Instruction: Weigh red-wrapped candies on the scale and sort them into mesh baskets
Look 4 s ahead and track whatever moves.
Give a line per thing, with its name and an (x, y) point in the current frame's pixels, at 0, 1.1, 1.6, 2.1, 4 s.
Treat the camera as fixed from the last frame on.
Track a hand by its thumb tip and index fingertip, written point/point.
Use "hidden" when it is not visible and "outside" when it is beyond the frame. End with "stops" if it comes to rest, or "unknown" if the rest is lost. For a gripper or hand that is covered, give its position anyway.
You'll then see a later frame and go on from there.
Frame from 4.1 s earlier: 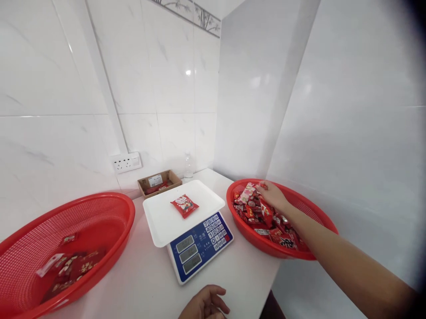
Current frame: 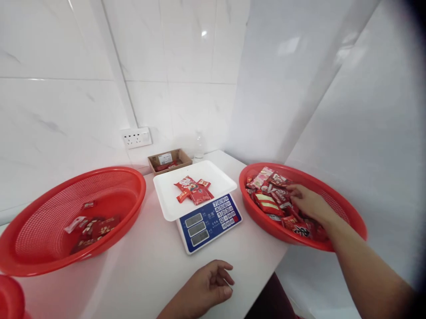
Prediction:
red candy with white lettering: (280, 192) (289, 181) (194, 185) stops
left hand: (232, 294)/(233, 271) (231, 298)/(232, 272) (229, 300)/(231, 270) (232, 302)/(233, 270) outside/(58, 262)
right hand: (292, 196)/(285, 189) (290, 183)/(291, 178) (199, 184)/(193, 179) (229, 241)/(227, 245) (233, 250)/(228, 258)

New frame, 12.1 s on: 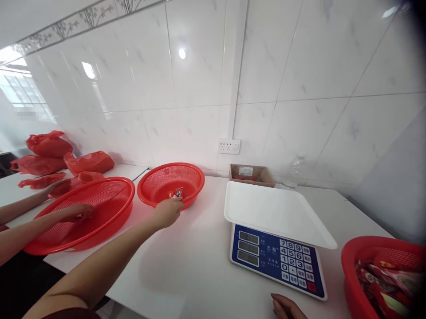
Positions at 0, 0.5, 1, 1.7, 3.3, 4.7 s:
round red mesh basket: (171, 185) (183, 175) stops
dark red wrapped candy: hidden hidden hidden hidden outside (268, 207)
left hand: (180, 210)/(186, 210) (274, 298)/(280, 296) (276, 305)/(285, 308) (277, 309)/(287, 311) (279, 314)/(288, 316) (277, 312)/(286, 313)

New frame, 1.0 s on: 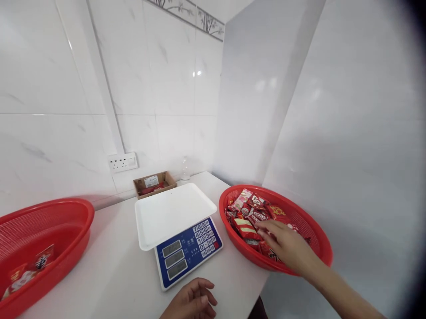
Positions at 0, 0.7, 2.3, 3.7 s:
dark red wrapped candy: hidden hidden (257, 204) (178, 211)
right hand: (260, 231)/(252, 227) (250, 221)/(246, 211) (252, 208)/(249, 203) unknown

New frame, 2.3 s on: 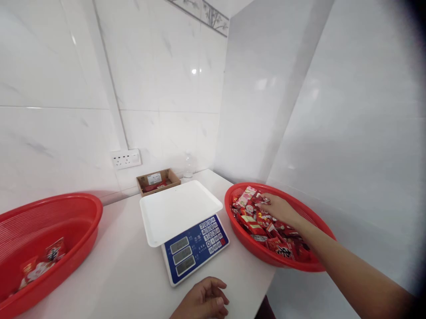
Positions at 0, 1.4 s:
dark red wrapped candy: (264, 201) (185, 208)

